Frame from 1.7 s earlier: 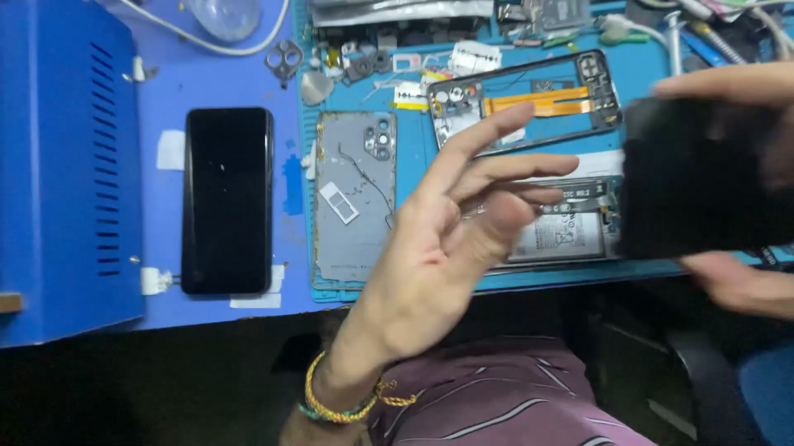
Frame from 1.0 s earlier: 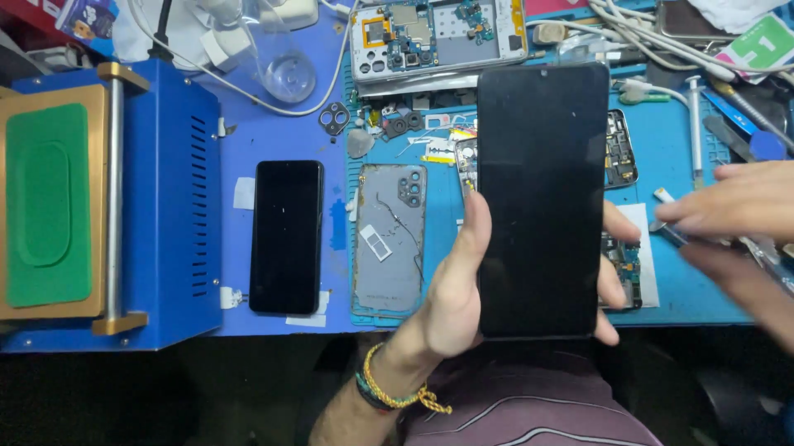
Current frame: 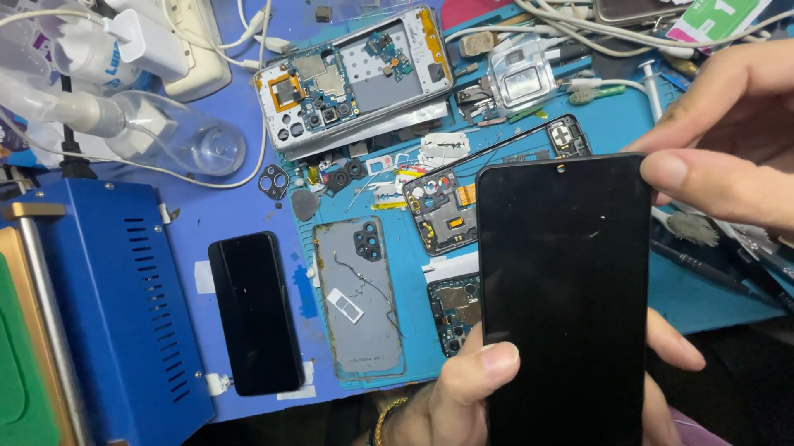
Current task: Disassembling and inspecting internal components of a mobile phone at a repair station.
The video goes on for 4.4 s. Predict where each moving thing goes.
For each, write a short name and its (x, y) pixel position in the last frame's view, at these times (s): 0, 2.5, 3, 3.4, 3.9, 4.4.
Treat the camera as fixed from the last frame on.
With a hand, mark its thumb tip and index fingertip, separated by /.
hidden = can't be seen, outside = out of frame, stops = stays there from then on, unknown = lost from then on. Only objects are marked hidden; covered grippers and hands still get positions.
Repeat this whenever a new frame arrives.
black phone display assembly with frame and battery: (563, 310) (563, 248) (555, 251) (559, 251) (598, 299) (605, 345)
left hand: (525, 334)/(682, 352) (443, 233)/(670, 287) (440, 215)/(662, 293) (457, 225)/(660, 299) (467, 321)/(706, 355) (458, 323)/(736, 413)

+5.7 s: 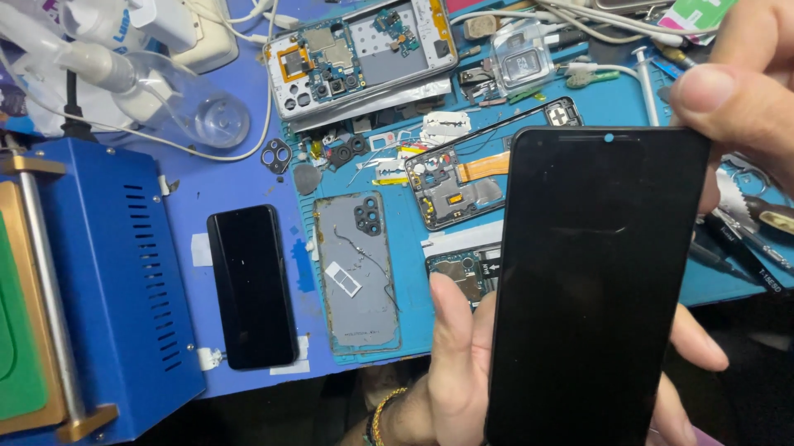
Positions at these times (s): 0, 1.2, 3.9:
black phone display assembly with frame and battery: (592, 304) (575, 200) (492, 165)
left hand: (435, 270)/(687, 311) (585, 265)/(474, 163) (512, 405)/(522, 398)
right hand: (684, 90)/(690, 103) (593, 267)/(561, 215) (627, 163)/(611, 138)

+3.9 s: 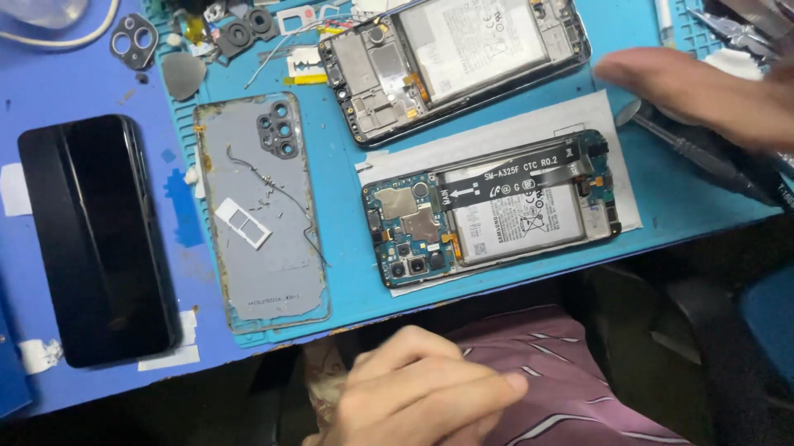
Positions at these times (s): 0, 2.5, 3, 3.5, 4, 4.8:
small teal charging-port circuit board: (598, 183) hidden (618, 178) (633, 161) (609, 170) (614, 187)
black flex cable marked SM-A325F: (515, 177) (515, 177) (515, 177) (515, 177) (528, 191) hidden
left hand: (506, 386)/(522, 374) (645, 149)/(650, 122) (336, 182)/(337, 154) (430, 254)/(426, 240) (567, 184)/(565, 180) (596, 176)/(613, 149)

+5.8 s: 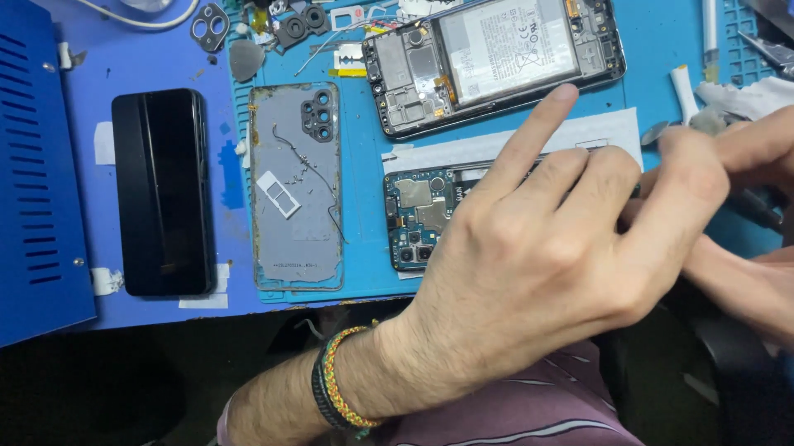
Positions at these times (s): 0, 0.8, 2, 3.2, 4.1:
small teal charging-port circuit board: (652, 187) (701, 170) (618, 188) (606, 178) (605, 176)
black flex cable marked SM-A325F: hidden (531, 172) (466, 188) (489, 184) (490, 184)
left hand: (640, 157)/(671, 146) (547, 169)/(608, 114) (494, 170)/(507, 152) (431, 194)/(533, 160) (434, 199)/(533, 162)
right hand: (629, 215)/(666, 163) (711, 167)/(751, 97) (645, 243)/(635, 137) (640, 227)/(607, 196) (639, 233)/(596, 204)

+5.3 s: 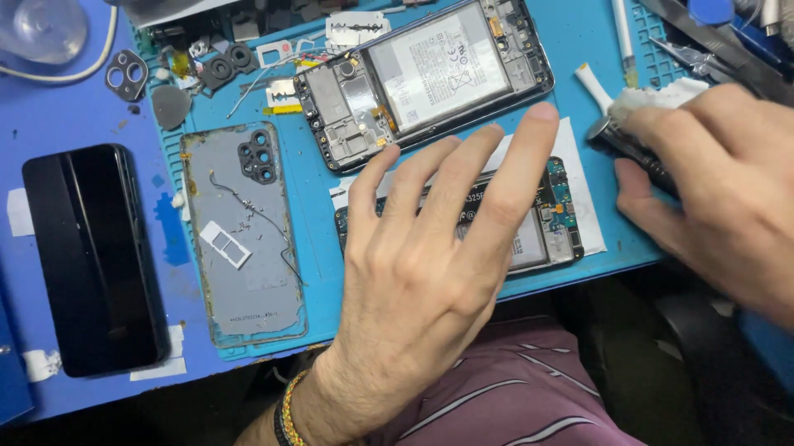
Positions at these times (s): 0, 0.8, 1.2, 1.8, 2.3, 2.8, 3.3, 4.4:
dark precision screwdriver with round cap: (645, 159) (593, 124) (572, 123) (675, 116) outside (768, 120) (783, 112) (732, 112)
left hand: (503, 178)/(542, 118) (411, 251)/(344, 235) (440, 261)/(388, 218) (598, 170)/(579, 214) (545, 163)/(539, 177) (553, 169)/(554, 178) (553, 160)/(557, 172) (547, 150)/(567, 150)
right hand: (621, 160)/(627, 109) (600, 83)/(558, 91) (575, 95)/(560, 88) (569, 154)/(563, 162) outside outside/(785, 81) outside/(762, 57) (699, 106)/(686, 87)

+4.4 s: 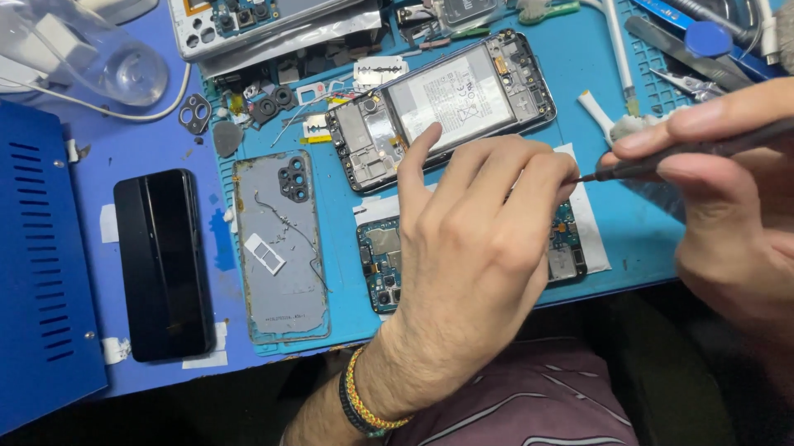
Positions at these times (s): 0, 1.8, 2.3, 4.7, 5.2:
dark precision screwdriver with round cap: (707, 146) hidden (640, 152) (464, 125) (651, 148)
left hand: (544, 178)/(561, 179) (590, 280)/(545, 224) (589, 281)/(548, 224) (514, 382)/(508, 350) (476, 295)/(470, 272)

